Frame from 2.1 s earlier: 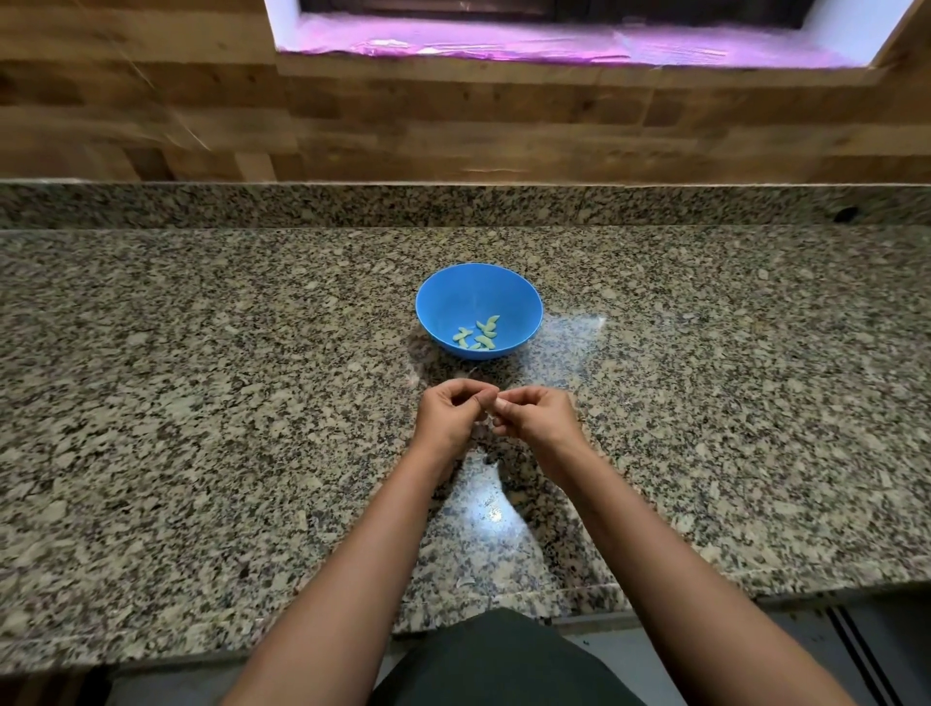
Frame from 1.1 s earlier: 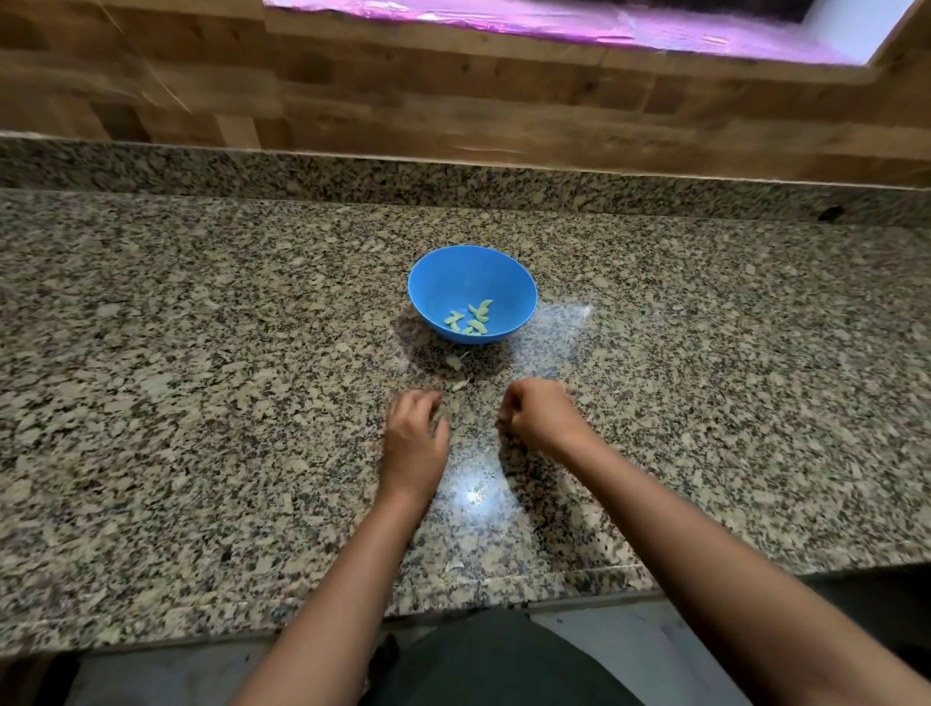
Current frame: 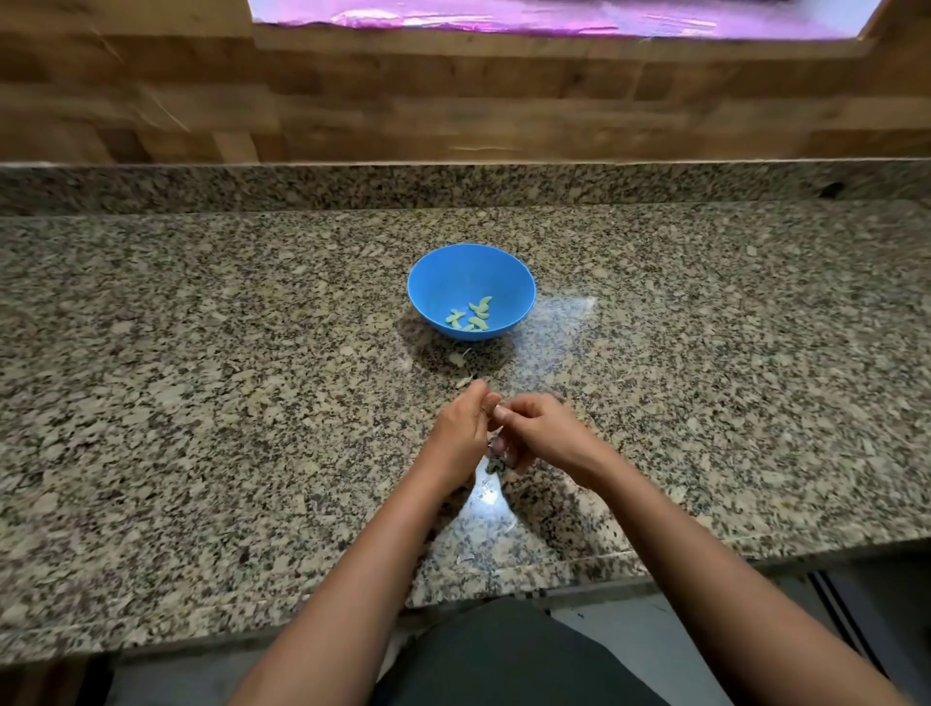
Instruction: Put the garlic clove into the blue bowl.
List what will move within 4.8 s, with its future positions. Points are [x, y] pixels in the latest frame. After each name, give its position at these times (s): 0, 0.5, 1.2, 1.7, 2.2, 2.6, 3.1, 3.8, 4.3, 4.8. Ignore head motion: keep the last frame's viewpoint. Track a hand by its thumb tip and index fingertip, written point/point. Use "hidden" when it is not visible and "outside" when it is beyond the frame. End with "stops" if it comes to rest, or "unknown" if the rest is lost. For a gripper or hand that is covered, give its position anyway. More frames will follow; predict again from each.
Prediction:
left hand: [487, 398]/[490, 413] [487, 384]/[493, 402] [493, 388]/[502, 397] [490, 378]/[486, 407] [496, 395]/[488, 413] [496, 399]/[499, 396] [491, 408]/[492, 408] [491, 406]/[498, 397] [489, 396]/[497, 388] [505, 398]/[502, 392]
right hand: [493, 411]/[487, 431] [497, 399]/[493, 411] [513, 414]/[502, 427] [497, 402]/[491, 409] [498, 408]/[493, 411] [501, 407]/[495, 416] [505, 412]/[500, 419] [507, 413]/[501, 414] [497, 401]/[492, 405] [498, 399]/[495, 408]

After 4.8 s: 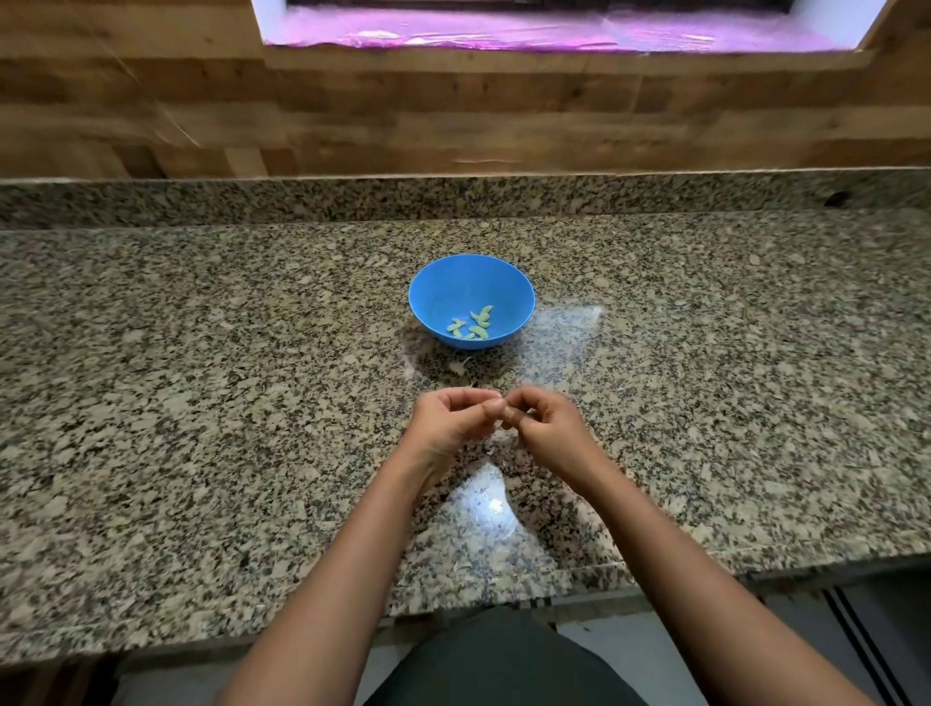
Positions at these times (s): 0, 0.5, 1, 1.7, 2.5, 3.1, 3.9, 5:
pale garlic clove: [503, 406] [495, 402] [493, 397] [511, 403] [498, 399] [499, 402] [531, 372] [531, 372]
papery garlic skin: hidden hidden hidden [519, 425] [509, 421] [517, 409] [555, 407] [524, 435]
left hand: [503, 406]/[501, 400] [488, 406]/[497, 397] [490, 403]/[494, 395] [514, 409]/[509, 400] [493, 400]/[497, 396] [494, 401]/[495, 394] [523, 403]/[493, 379] [485, 452]/[489, 437]
right hand: [496, 407]/[492, 416] [503, 408]/[499, 413] [504, 398]/[496, 408] [507, 402]/[506, 411] [503, 395]/[494, 408] [523, 408]/[535, 396] [564, 404]/[564, 396] [533, 438]/[530, 424]

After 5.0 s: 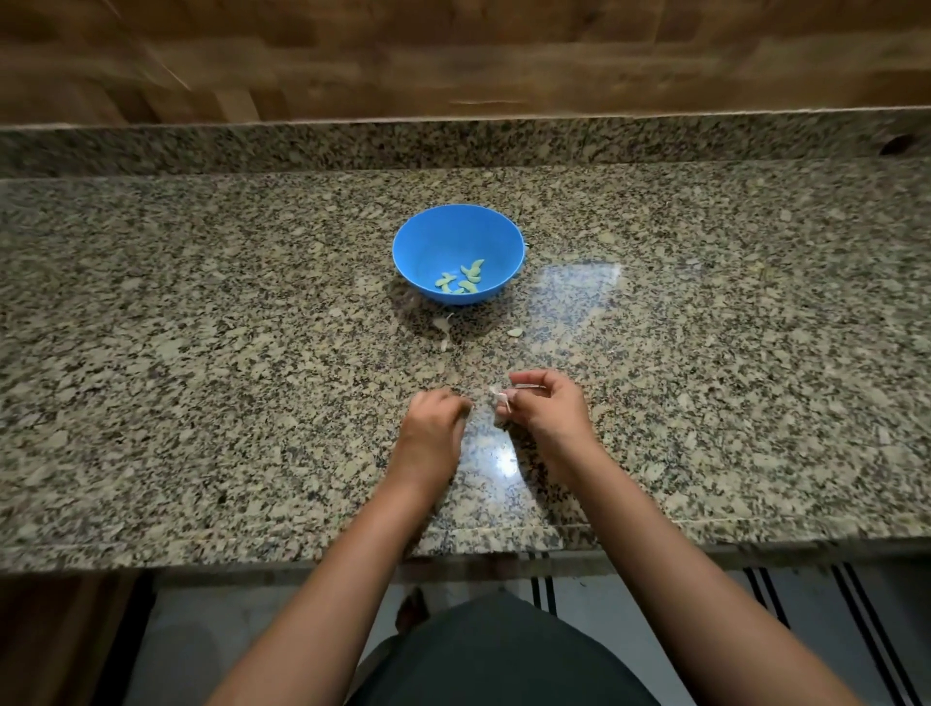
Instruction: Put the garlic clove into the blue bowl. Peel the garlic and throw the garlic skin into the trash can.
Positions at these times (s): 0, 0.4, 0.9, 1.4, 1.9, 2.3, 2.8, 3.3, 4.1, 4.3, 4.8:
pale garlic clove: [515, 332] hidden hidden hidden hidden hidden hidden hidden hidden [515, 335] [505, 274]
papery garlic skin: [500, 395] [388, 441] outside outside hidden hidden hidden hidden hidden hidden hidden
left hand: [461, 409]/[467, 395] [345, 449]/[341, 436] outside outside outside outside outside [4, 607]/[10, 613] [416, 334]/[428, 329] [417, 334]/[429, 330] [434, 344]/[438, 337]
right hand: [509, 398]/[508, 383] [399, 444]/[396, 429] outside outside outside outside outside [124, 556]/[107, 562] [515, 335]/[509, 330] [517, 331]/[516, 333] [507, 267]/[507, 267]

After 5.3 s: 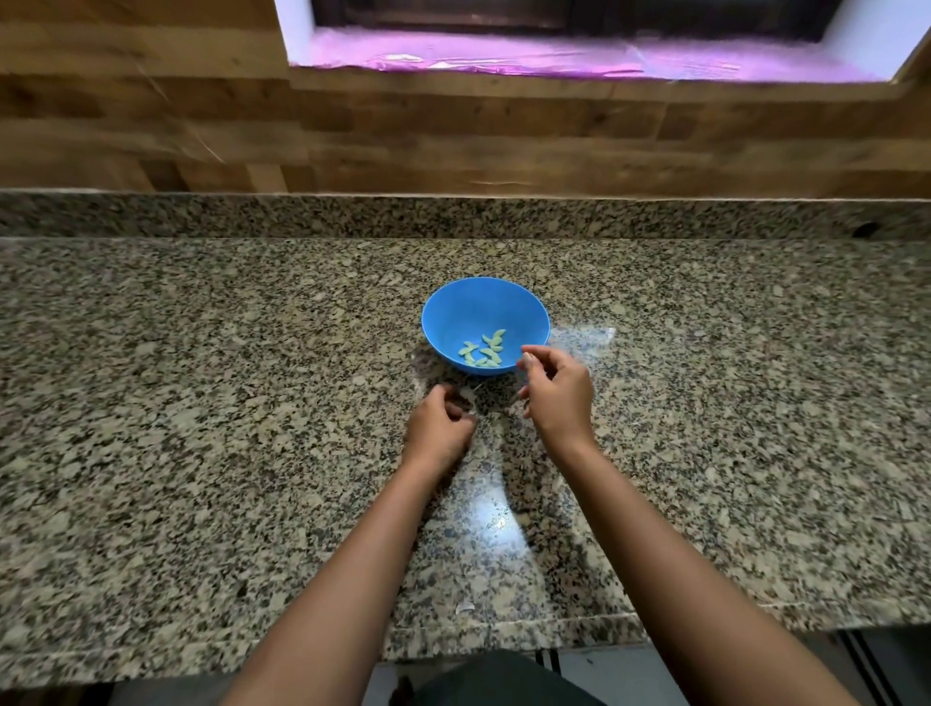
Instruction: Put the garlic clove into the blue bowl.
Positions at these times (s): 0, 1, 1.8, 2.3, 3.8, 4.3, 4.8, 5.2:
small garlic clove: hidden hidden [496, 454] [507, 448] hidden [524, 452] [512, 441] [512, 439]
garlic bulb piece with stem: [464, 399] [494, 413] stops
left hand: [471, 415]/[453, 390] [476, 429]/[469, 423] [497, 451]/[494, 462] [486, 445]/[482, 455] [494, 453]/[500, 440] [501, 448]/[505, 443] [510, 437]/[506, 437] [511, 436]/[509, 441]
right hand: [527, 354]/[520, 346] [510, 422]/[510, 409] [496, 457]/[494, 459] [508, 451]/[498, 442] [539, 451]/[541, 457] [526, 449]/[523, 452] [516, 442]/[510, 444] [510, 443]/[503, 444]

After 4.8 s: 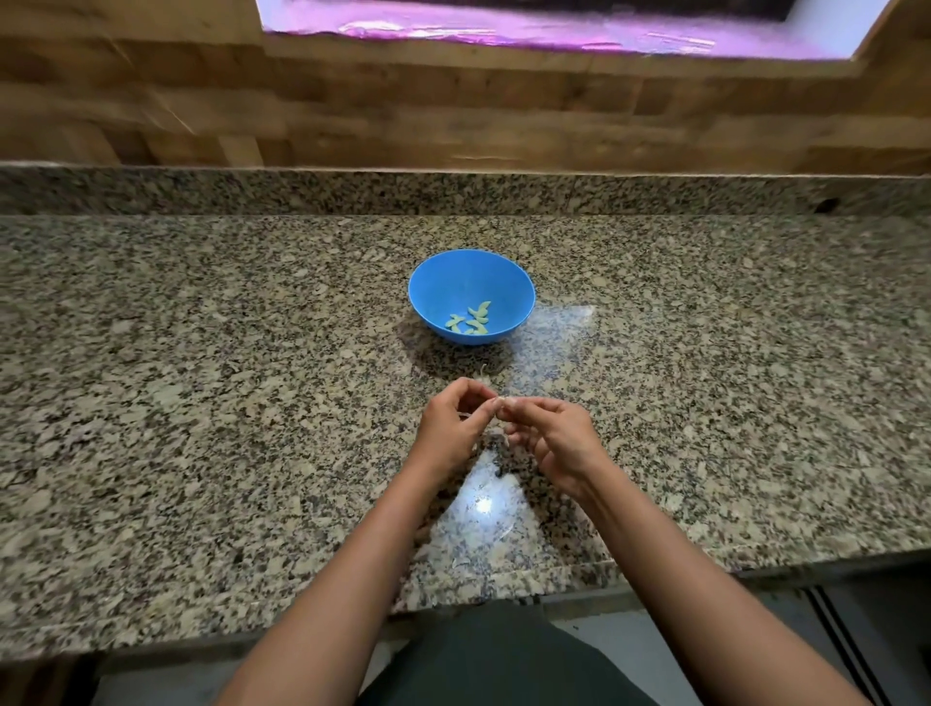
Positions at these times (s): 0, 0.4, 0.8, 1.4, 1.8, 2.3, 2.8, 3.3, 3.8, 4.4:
left hand: [499, 400]/[496, 399] [501, 399]/[499, 403] [499, 404]/[494, 407] [479, 408]/[488, 403] [491, 399]/[493, 398] [485, 400]/[488, 399] [492, 397]/[496, 399] [494, 401]/[497, 407] [490, 404]/[491, 408] [492, 410]/[497, 416]

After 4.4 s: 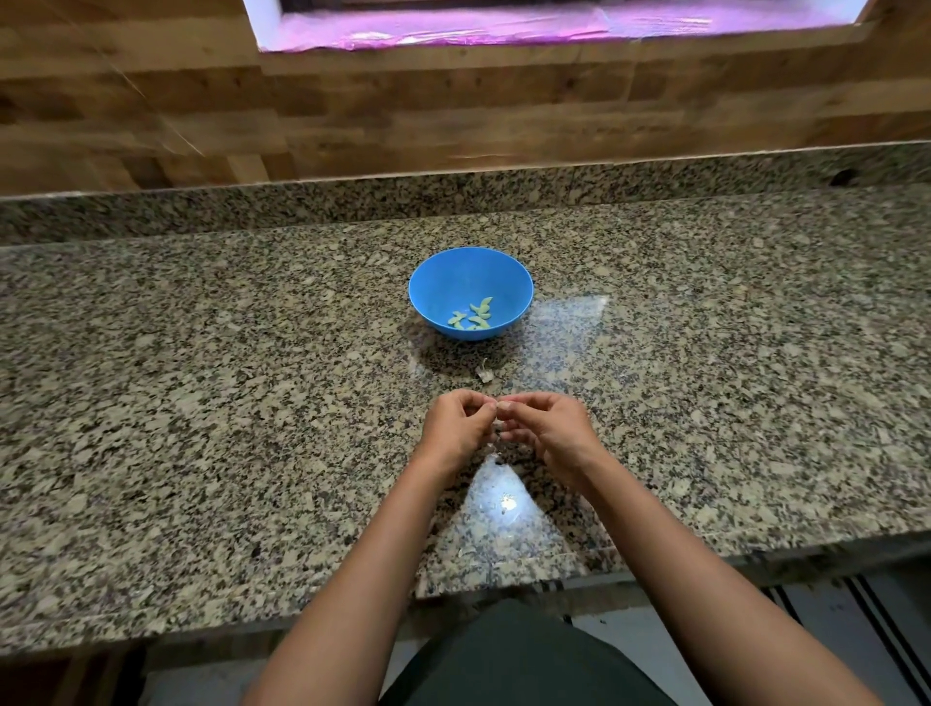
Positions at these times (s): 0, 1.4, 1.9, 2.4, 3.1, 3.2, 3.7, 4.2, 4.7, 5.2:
small garlic clove: [498, 405] [506, 400] [504, 404] [500, 405] [497, 402] [497, 408] [507, 403] [555, 401] [532, 405] [484, 408]
left hand: [493, 403]/[498, 409] [473, 404]/[477, 404] [500, 415]/[493, 411] [497, 402]/[499, 407] [491, 394]/[491, 401] [489, 403]/[486, 409] [460, 428]/[463, 423] [481, 411]/[485, 404] [436, 409]/[445, 397] [446, 416]/[450, 404]
right hand: [501, 408]/[497, 407] [501, 406]/[501, 396] [504, 409]/[501, 394] [498, 410]/[497, 397] [499, 409]/[491, 398] [502, 413]/[490, 404] [503, 401]/[513, 400] [558, 402]/[552, 395] [535, 406]/[528, 401] [486, 407]/[480, 405]

